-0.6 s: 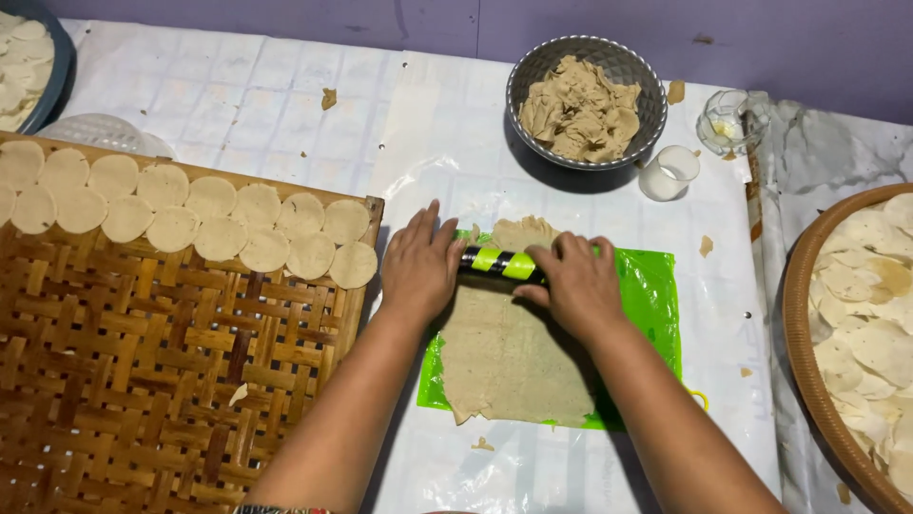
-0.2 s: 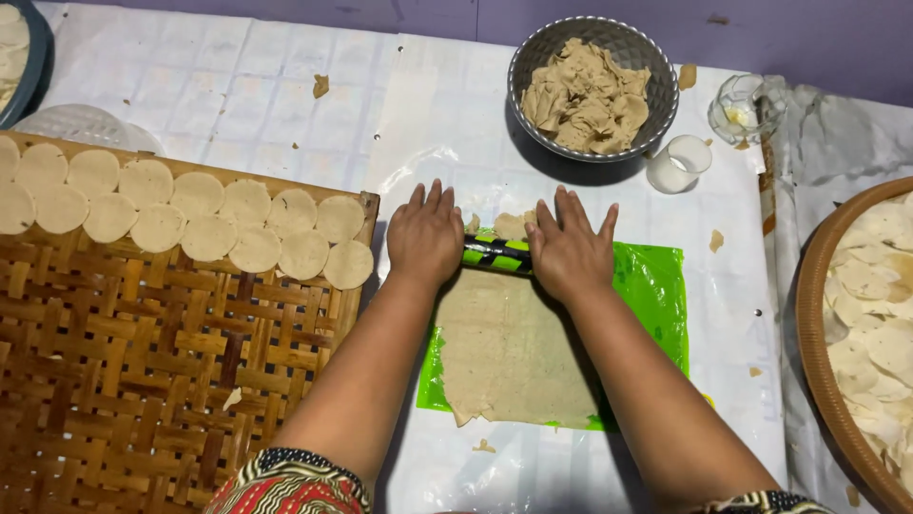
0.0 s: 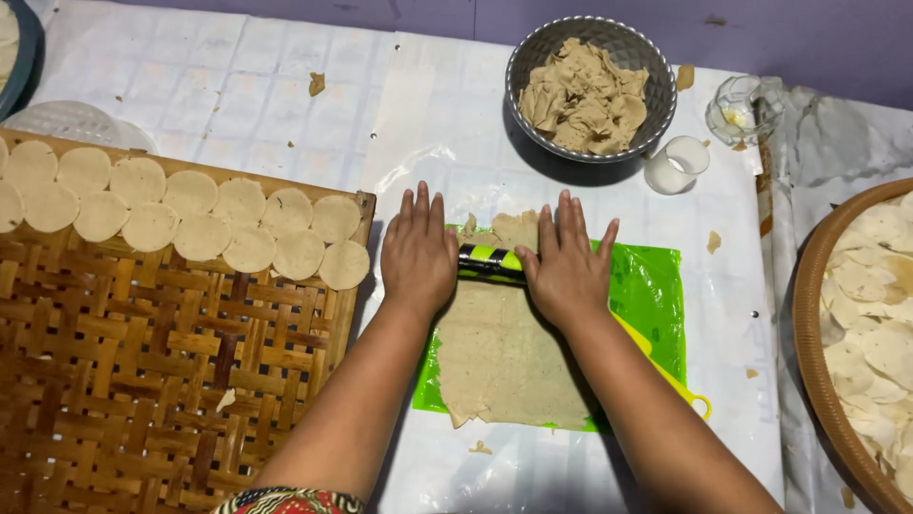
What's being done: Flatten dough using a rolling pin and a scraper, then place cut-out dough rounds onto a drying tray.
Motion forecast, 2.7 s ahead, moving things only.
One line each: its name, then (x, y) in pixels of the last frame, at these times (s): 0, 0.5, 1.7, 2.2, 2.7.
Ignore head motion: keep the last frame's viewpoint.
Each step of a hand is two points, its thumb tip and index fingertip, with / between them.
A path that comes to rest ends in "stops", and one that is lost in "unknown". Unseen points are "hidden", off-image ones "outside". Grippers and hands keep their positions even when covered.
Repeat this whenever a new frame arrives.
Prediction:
black and green striped rolling pin: (498, 263) (499, 252) (493, 250) (492, 308) (485, 242)
left hand: (450, 228)/(438, 199) (456, 210)/(440, 182) (449, 186)/(431, 163) (442, 296)/(430, 262) (436, 183)/(421, 156)
right hand: (520, 244)/(545, 212) (517, 219)/(543, 188) (503, 245)/(525, 237) (496, 324)/(507, 280) (494, 192)/(509, 169)

